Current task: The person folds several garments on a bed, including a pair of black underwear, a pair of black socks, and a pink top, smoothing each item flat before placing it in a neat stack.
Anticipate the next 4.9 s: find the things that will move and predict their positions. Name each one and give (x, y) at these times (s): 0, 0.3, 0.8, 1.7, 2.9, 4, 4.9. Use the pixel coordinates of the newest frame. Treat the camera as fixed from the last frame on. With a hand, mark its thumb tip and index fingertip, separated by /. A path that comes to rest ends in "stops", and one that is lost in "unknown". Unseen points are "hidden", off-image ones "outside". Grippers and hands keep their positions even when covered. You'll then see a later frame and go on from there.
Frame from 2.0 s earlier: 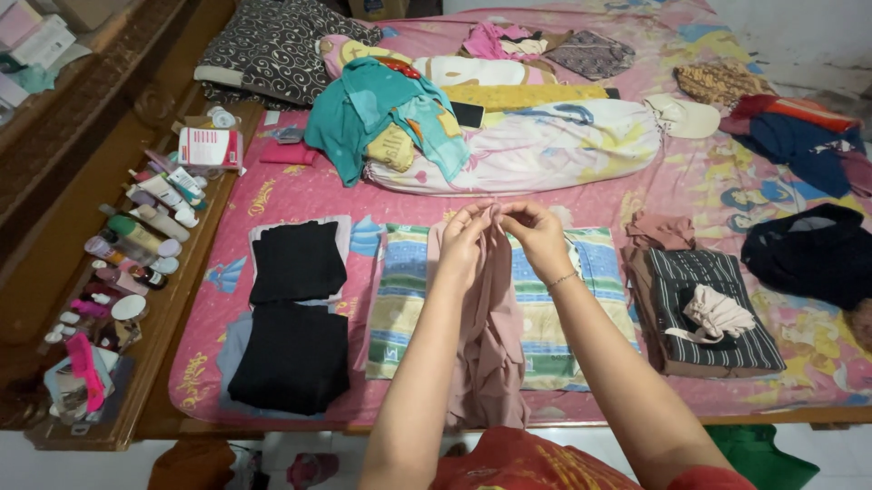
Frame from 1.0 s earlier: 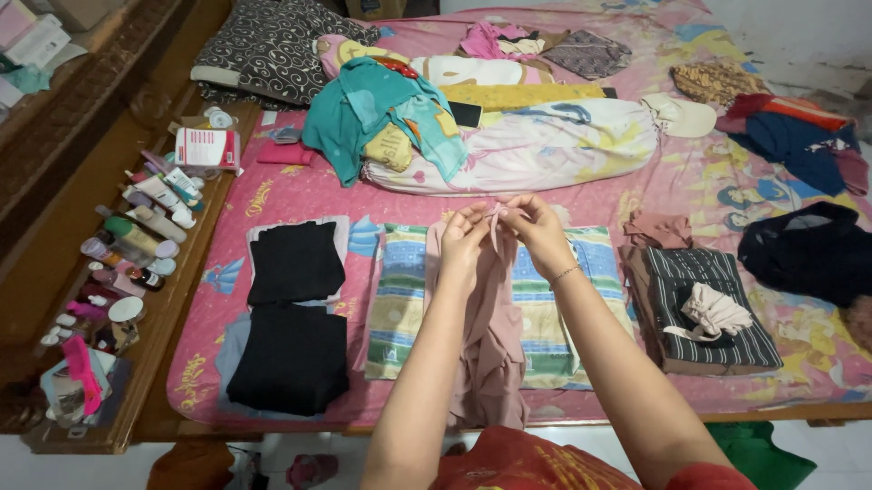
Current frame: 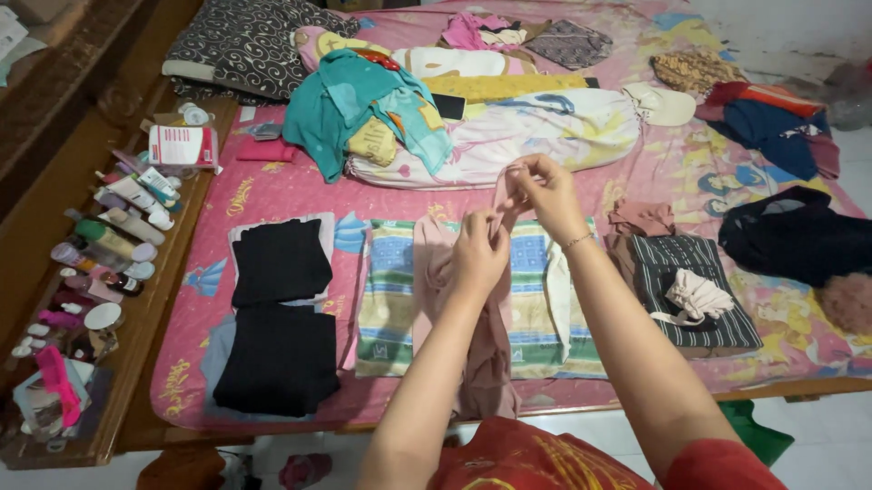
dusty pink cloth: (488, 306) (498, 288) (490, 262) (534, 257) (552, 235) (540, 256) (549, 258)
left hand: (501, 228)/(491, 212) (492, 257)/(492, 241) (520, 274)/(497, 265) (488, 210)/(485, 189) (430, 209)/(421, 209) (532, 204)/(522, 189) (426, 192)/(422, 194)
right hand: (517, 174)/(514, 172) (536, 143)/(534, 137) (524, 122)/(523, 117) (541, 224)/(544, 198) (737, 166)/(738, 152) (565, 180)/(557, 161) (618, 194)/(614, 180)

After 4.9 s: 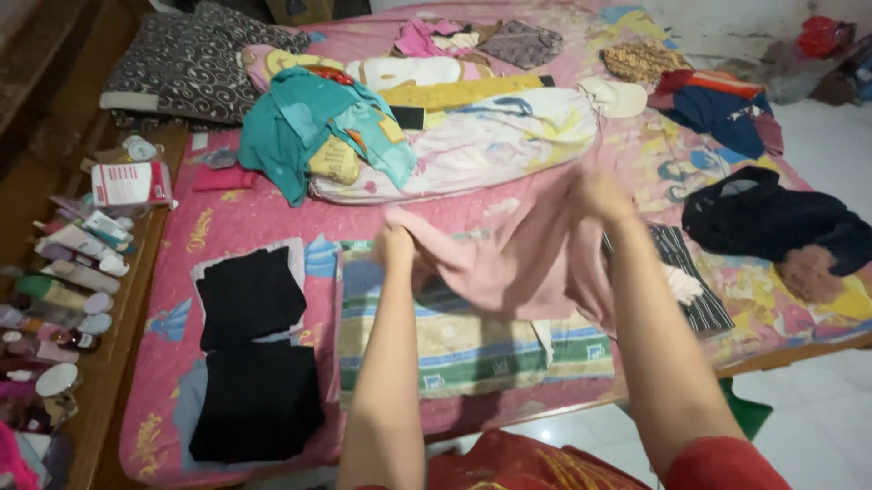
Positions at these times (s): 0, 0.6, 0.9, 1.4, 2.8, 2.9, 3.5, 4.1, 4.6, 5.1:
dusty pink cloth: (520, 265) (510, 141) (497, 188) (467, 280) (326, 296) (328, 308) (391, 288) (398, 283) (397, 292) (397, 292)
left hand: (391, 211)/(388, 212) (319, 97)/(319, 85) (269, 144)/(251, 133) (471, 225)/(473, 209) (36, 299)/(47, 284) (39, 329)/(39, 314) (453, 283)/(446, 264) (460, 264)/(459, 268) (477, 249)/(476, 248) (465, 247)/(463, 242)
right hand: (580, 196)/(576, 182) (782, 39)/(809, 27) (752, 105)/(753, 97) (473, 217)/(482, 210) (517, 273)/(512, 264) (528, 269)/(529, 261) (465, 273)/(462, 254) (492, 257)/(480, 247) (487, 252)/(482, 241) (501, 241)/(495, 230)

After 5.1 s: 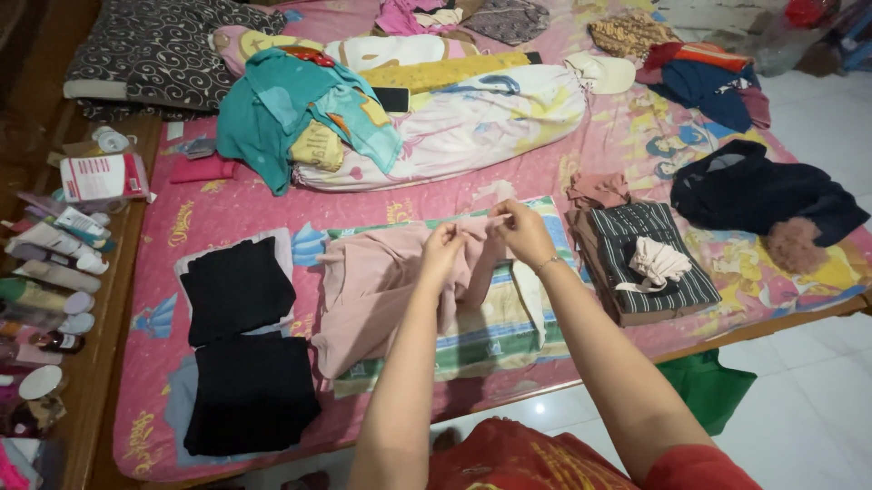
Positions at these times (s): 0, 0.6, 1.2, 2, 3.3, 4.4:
dusty pink cloth: (398, 283) (391, 285) (390, 285) (421, 289) (420, 299) (423, 288)
left hand: (464, 235)/(462, 230) (432, 213)/(435, 213) (452, 205)/(464, 209) (421, 233)/(421, 210) (436, 225)/(430, 216) (415, 211)/(415, 208)
right hand: (501, 228)/(494, 217) (498, 218)/(491, 216) (466, 219)/(466, 205) (501, 234)/(489, 218) (438, 216)/(433, 221) (465, 213)/(451, 185)

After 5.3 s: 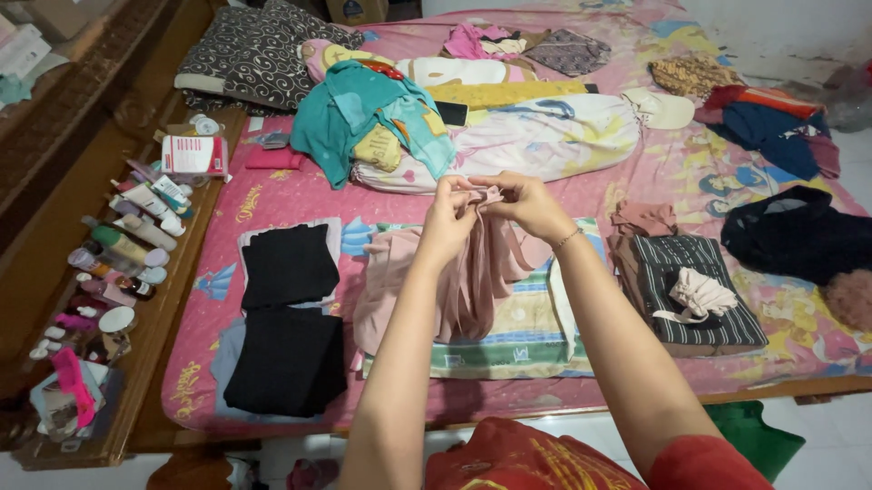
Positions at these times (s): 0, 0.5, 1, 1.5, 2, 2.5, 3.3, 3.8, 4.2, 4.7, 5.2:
dusty pink cloth: (456, 272) (456, 271) (462, 274) (489, 200) (508, 189) (547, 139) (547, 108) (514, 269) (501, 270) (493, 239) (497, 259)
left hand: (475, 206)/(463, 185) (469, 192)/(456, 182) (488, 205)/(469, 188) (449, 226)/(448, 204) (369, 138)/(375, 113) (362, 85)/(346, 33) (353, 103)/(358, 68) (380, 262)/(397, 255) (408, 282)/(407, 288) (432, 241)/(407, 217) (485, 304)/(494, 281)
right hand: (484, 210)/(472, 180) (485, 199)/(477, 187) (484, 188)/(489, 184) (597, 67)/(609, 52) (715, 83)/(722, 83) (851, 43)/(866, 16) (800, 57)/(805, 57) (723, 240)/(716, 236) (625, 263)/(622, 265) (554, 214)/(572, 192) (532, 298)/(523, 275)

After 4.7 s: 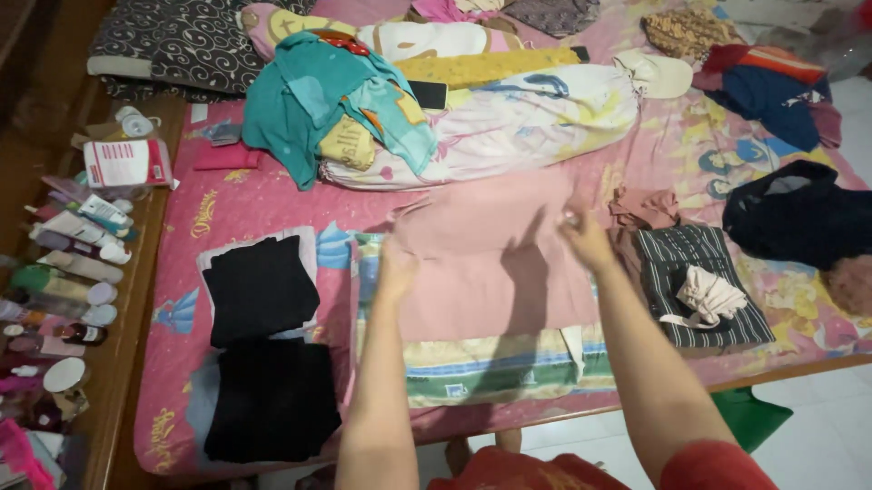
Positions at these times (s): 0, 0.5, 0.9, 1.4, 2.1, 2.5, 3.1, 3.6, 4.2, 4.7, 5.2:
dusty pink cloth: (488, 259) (492, 276) (491, 272) (486, 306) (490, 301) (478, 283) (482, 288) (517, 279) (513, 284) (531, 275) (535, 277)
left hand: (419, 263)/(389, 237) (482, 325)/(490, 298) (458, 319)/(462, 300) (464, 383)/(466, 379) (414, 291)/(411, 284) (448, 330)/(433, 298) (408, 302)/(406, 302) (491, 288)/(473, 277) (469, 304)/(461, 298) (513, 280)/(505, 273) (533, 295)/(532, 289)
right hand: (556, 229)/(575, 201) (534, 318)/(522, 292) (539, 319)/(529, 306) (545, 365)/(555, 363) (555, 271)/(562, 270) (523, 320)/(517, 285) (508, 306)/(502, 289) (512, 271)/(494, 276) (480, 283)/(486, 267) (562, 266)/(565, 259) (556, 284)/(584, 272)

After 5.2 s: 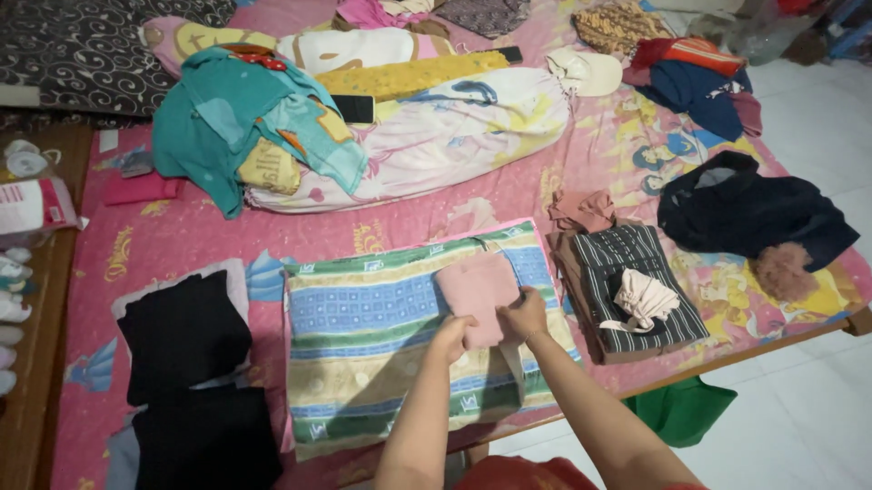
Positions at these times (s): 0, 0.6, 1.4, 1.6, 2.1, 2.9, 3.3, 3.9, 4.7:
dusty pink cloth: (481, 295) (468, 291) (222, 334) (190, 326) (187, 320) stops
clothes stack with striped garment and pale bundle: (632, 290) (632, 290) (632, 290) (632, 290) (632, 290) (629, 290) (614, 290) (626, 298) (415, 297)
left hand: (475, 319)/(476, 311) (451, 305)/(459, 297) (171, 386)/(170, 370) (136, 392)/(107, 391) (329, 319)/(344, 315) (621, 286)/(588, 278) (615, 307)/(552, 315) (619, 296)/(601, 300) (404, 306)/(385, 296)
right hand: (498, 305)/(526, 289) (509, 278)/(469, 300) (215, 343)/(213, 342) (202, 350)/(201, 352) (345, 320)/(346, 319) (633, 293)/(658, 278) (642, 309)/(678, 288) (657, 303)/(648, 315) (439, 293)/(443, 276)

